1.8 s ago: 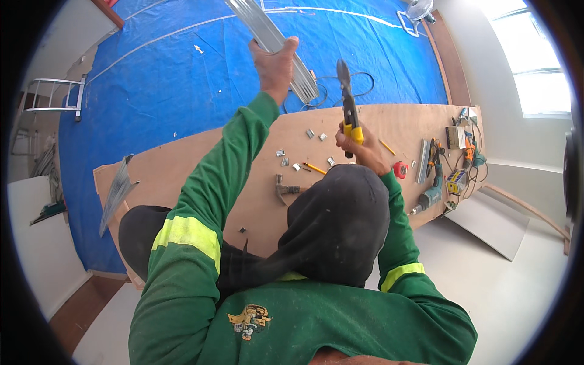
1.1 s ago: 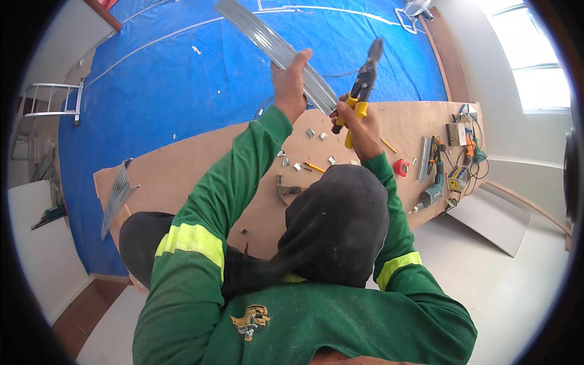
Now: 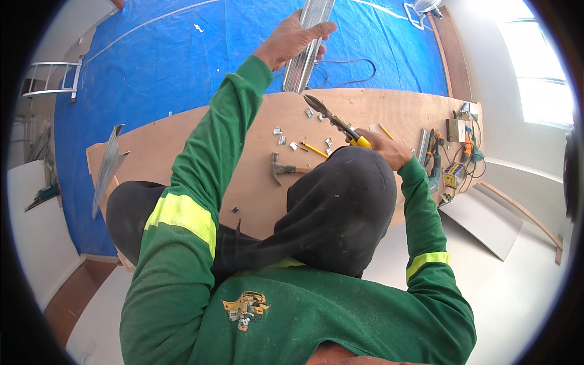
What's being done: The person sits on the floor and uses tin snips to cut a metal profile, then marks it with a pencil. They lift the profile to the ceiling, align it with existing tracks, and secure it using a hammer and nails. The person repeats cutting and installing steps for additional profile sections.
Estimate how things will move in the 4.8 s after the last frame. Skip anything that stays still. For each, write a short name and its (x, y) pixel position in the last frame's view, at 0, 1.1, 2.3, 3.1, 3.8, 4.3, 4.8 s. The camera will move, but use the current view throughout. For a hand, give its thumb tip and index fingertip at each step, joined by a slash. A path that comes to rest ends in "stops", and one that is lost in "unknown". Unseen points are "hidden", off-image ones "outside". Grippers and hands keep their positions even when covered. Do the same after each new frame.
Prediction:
short silver metal profile: (313, 23) (325, 38) (280, 32) (287, 73) (279, 77) (281, 81) (286, 87)
yellow-handled tin snips: (341, 126) (336, 128) (327, 144) (363, 105) (350, 108) (350, 113) (355, 122)
left hand: (337, 27)/(325, 26) (348, 43)/(335, 36) (305, 2)/outside (357, 64)/(340, 51) (350, 73)/(330, 65) (352, 78)/(331, 73) (354, 99)/(336, 84)
right hand: (353, 154)/(350, 141) (355, 157)/(352, 145) (350, 155)/(353, 141) (350, 132)/(356, 123) (336, 134)/(348, 117) (335, 141)/(346, 125) (342, 145)/(353, 133)

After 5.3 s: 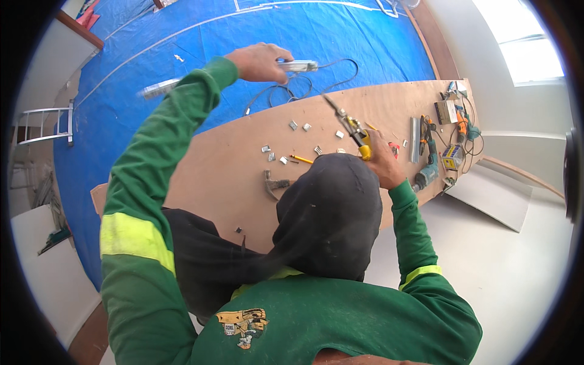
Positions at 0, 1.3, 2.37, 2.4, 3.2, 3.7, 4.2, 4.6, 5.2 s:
short silver metal profile: (233, 70) (214, 53) (229, 59) (230, 60) (234, 60) (240, 63) (284, 53) (283, 75) (303, 70)
yellow-handled tin snips: (350, 128) (333, 120) (328, 125) (328, 126) (327, 126) (320, 145) (335, 79) (322, 95) (325, 142)
left hand: (282, 81)/(287, 65) (259, 75)/(274, 66) (266, 81)/(280, 78) (266, 82)/(281, 79) (267, 82)/(284, 79) (267, 81)/(284, 80) (301, 91)/(314, 85) (300, 73)/(270, 63) (317, 68)/(313, 48)
right hand: (355, 156)/(364, 132) (360, 156)/(351, 136) (354, 154)/(347, 138) (354, 154)/(347, 138) (351, 152)/(350, 141) (351, 167)/(355, 152) (314, 106)/(316, 96) (299, 125)/(304, 114) (349, 172)/(338, 142)

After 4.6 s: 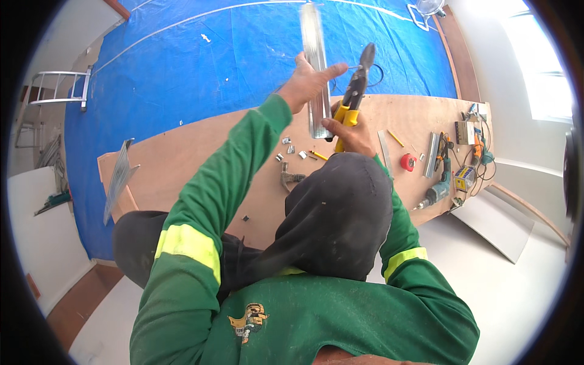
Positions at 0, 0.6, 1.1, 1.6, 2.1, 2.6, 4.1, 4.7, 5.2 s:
short silver metal profile: (317, 69) (340, 67) (354, 80) (349, 76) (347, 75) (349, 81) (279, 36) (277, 37) (282, 40)
yellow-handled tin snips: (354, 96) (346, 143) (346, 149) (348, 146) (345, 146) (344, 147) (337, 116) stops
left hand: (334, 70)/(304, 55) (356, 68)/(351, 47) (372, 87)/(369, 63) (365, 75)/(363, 60) (365, 78)/(361, 57) (368, 86)/(365, 64) (298, 23)/(266, 21) (292, 24)/(261, 22) (298, 26)/(270, 24)
right hand: (327, 122)/(333, 112) (367, 177)/(360, 145) (365, 173)/(356, 149) (364, 175)/(357, 148) (365, 174)/(355, 152) (363, 171)/(357, 153) (324, 150)/(334, 148) (322, 155)/(333, 144) (325, 151)/(335, 146)

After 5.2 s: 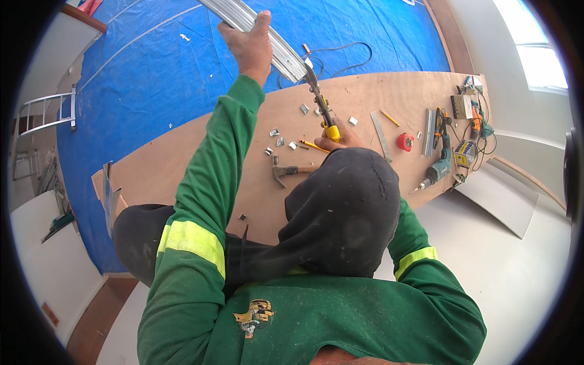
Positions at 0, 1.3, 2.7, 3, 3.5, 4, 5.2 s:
short silver metal profile: (254, 30) (253, 22) (215, 74) (237, 136) (209, 185) hidden hidden
yellow-handled tin snips: (322, 106) (379, 134) (378, 139) (378, 139) (378, 139) (378, 139) hidden
claw hammer with wooden handle: (294, 170) (294, 170) (294, 168) (297, 166) (307, 163) (451, 275) hidden
left hand: (269, 13)/(239, 16) (276, 11)/(254, 6) (174, 136)/(170, 72) (212, 180)/(219, 121) (213, 231)/(184, 191) unknown
right hand: (315, 141)/(325, 134) (364, 154)/(394, 138) (315, 177)/(318, 164) (324, 174)/(322, 165) (332, 177)/(334, 170) (414, 250)/(420, 244) unknown

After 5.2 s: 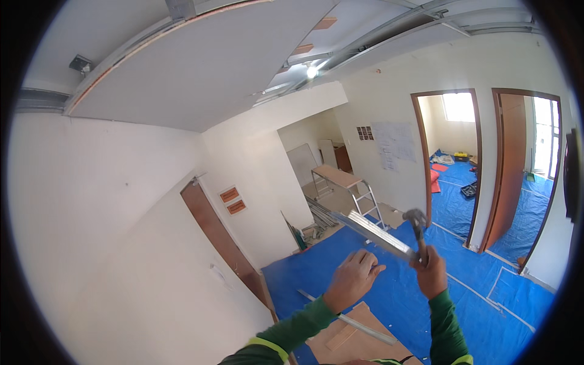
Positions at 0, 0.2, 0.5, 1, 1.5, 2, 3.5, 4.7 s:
short silver metal profile: (376, 235) (350, 208) (357, 139) outside outside outside hidden outside
claw hammer with wooden handle: (420, 237) (409, 194) (436, 152) (460, 258) (444, 286) (423, 287) (422, 287) (413, 306)
left hand: (383, 269)/(377, 254) (375, 224)/(387, 202) (372, 150)/(386, 133) outside outside outside outside outside
right hand: (411, 262)/(420, 255) (414, 226)/(422, 217) (445, 181)/(450, 157) (454, 282)/(458, 265) (433, 309)/(439, 293) (416, 312)/(421, 297) (413, 311)/(416, 295) (402, 328)/(407, 314)

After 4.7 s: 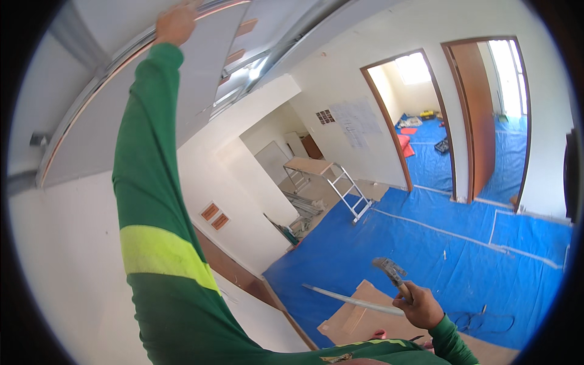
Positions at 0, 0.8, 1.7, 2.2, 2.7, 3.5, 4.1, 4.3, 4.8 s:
short silver metal profile: (187, 12) (198, 6) (156, 33) (172, 30) (167, 35) (171, 23) (178, 26) (179, 19) (180, 17)
claw hammer with wooden handle: (398, 281) (401, 277) (348, 2) hidden hidden (295, 130) (459, 352) (455, 348) (457, 328)
left hand: (187, 15)/outside outside (166, 22)/(156, 15) (176, 17)/(169, 14) (175, 33)/(174, 22) (152, 36)/(167, 11) (168, 32)/(175, 12) (169, 25)/(174, 10) (169, 27)/(173, 12)
right hand: (396, 303)/(398, 288) (399, 296)/(399, 279) (327, 46)/(323, 25) (193, 2)/outside (185, 14)/(192, 7) (287, 147)/(284, 140) (453, 360)/(455, 359) (450, 353)/(447, 356) (447, 342)/(450, 338)

